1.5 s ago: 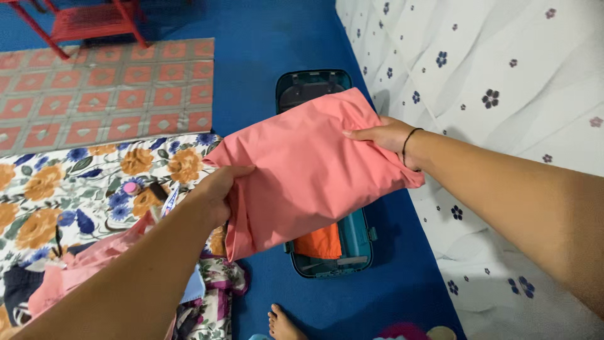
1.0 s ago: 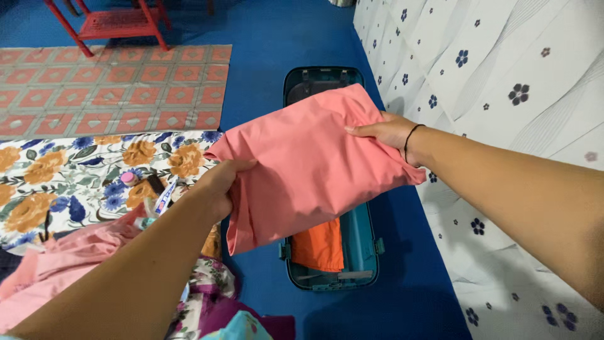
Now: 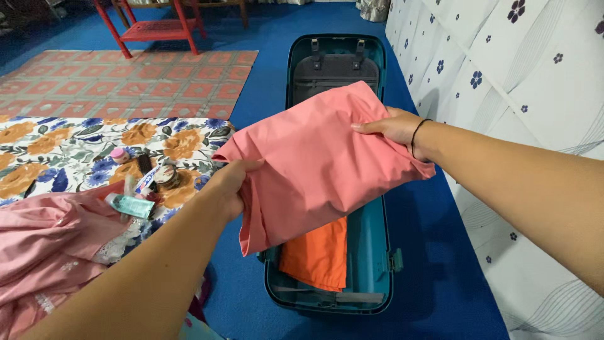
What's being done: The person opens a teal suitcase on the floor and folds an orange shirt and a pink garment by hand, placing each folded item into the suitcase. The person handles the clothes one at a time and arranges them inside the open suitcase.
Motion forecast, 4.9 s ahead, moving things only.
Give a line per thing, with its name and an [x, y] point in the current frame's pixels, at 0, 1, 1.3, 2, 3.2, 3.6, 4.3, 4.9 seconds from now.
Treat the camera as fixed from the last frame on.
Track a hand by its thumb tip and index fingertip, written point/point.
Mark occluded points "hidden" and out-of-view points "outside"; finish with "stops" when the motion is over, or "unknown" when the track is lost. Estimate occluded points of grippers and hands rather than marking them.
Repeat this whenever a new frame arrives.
folded coral-pink garment: [319, 164] [324, 149] [326, 173] [339, 202] [311, 228] stops
left hand: [261, 160]/[265, 167] [267, 149]/[271, 154] [282, 182]/[287, 181] [305, 221]/[318, 225] [315, 149]/[302, 131] [310, 129]/[293, 117] [212, 136]/[187, 129] [97, 109]/[75, 101]
right hand: [354, 127]/[353, 123] [354, 111]/[349, 106] [349, 128]/[342, 116] [348, 161]/[341, 145] [342, 144]/[353, 117] [314, 126]/[325, 103] [215, 135]/[223, 109] [107, 110]/[126, 76]

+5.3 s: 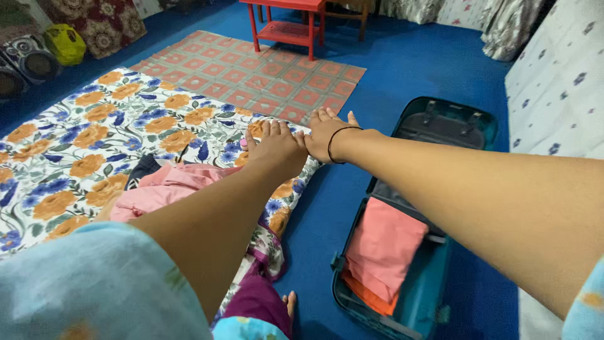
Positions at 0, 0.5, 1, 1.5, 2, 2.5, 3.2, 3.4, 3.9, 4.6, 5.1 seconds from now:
left hand: [299, 134]/[280, 121] [325, 133]/[280, 110] [249, 263]/[191, 191] [93, 327]/[44, 215] outside outside outside outside outside outside outside
right hand: [305, 136]/[317, 112] [333, 133]/[354, 85] [281, 253]/[305, 143] [127, 319]/[174, 167] outside outside outside outside outside outside outside

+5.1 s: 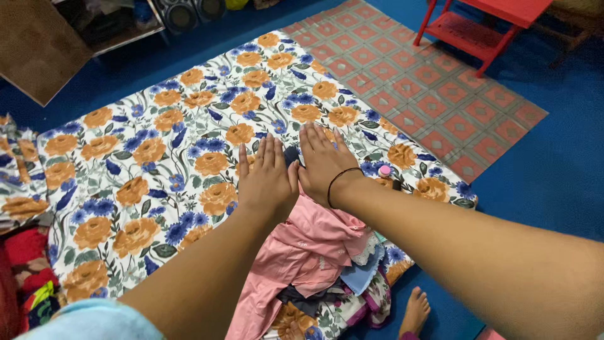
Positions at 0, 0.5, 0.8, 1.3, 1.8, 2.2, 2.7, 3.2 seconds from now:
light pink embroidered garment: [316, 241] [316, 241] [316, 241] [316, 241] [326, 227] [342, 215] [354, 205] [347, 196]
left hand: [293, 164]/[275, 138] [312, 163]/[294, 144] [312, 181]/[297, 166] [315, 221]/[308, 202] [319, 208]/[318, 198] [329, 188]/[324, 178] [332, 144]/[330, 133] [336, 125]/[319, 91]
right hand: [300, 167]/[305, 127] [318, 165]/[317, 133] [316, 180]/[313, 159] [319, 220]/[315, 199] [325, 205]/[327, 196] [338, 183]/[338, 173] [346, 142]/[345, 126] [343, 100]/[347, 82]

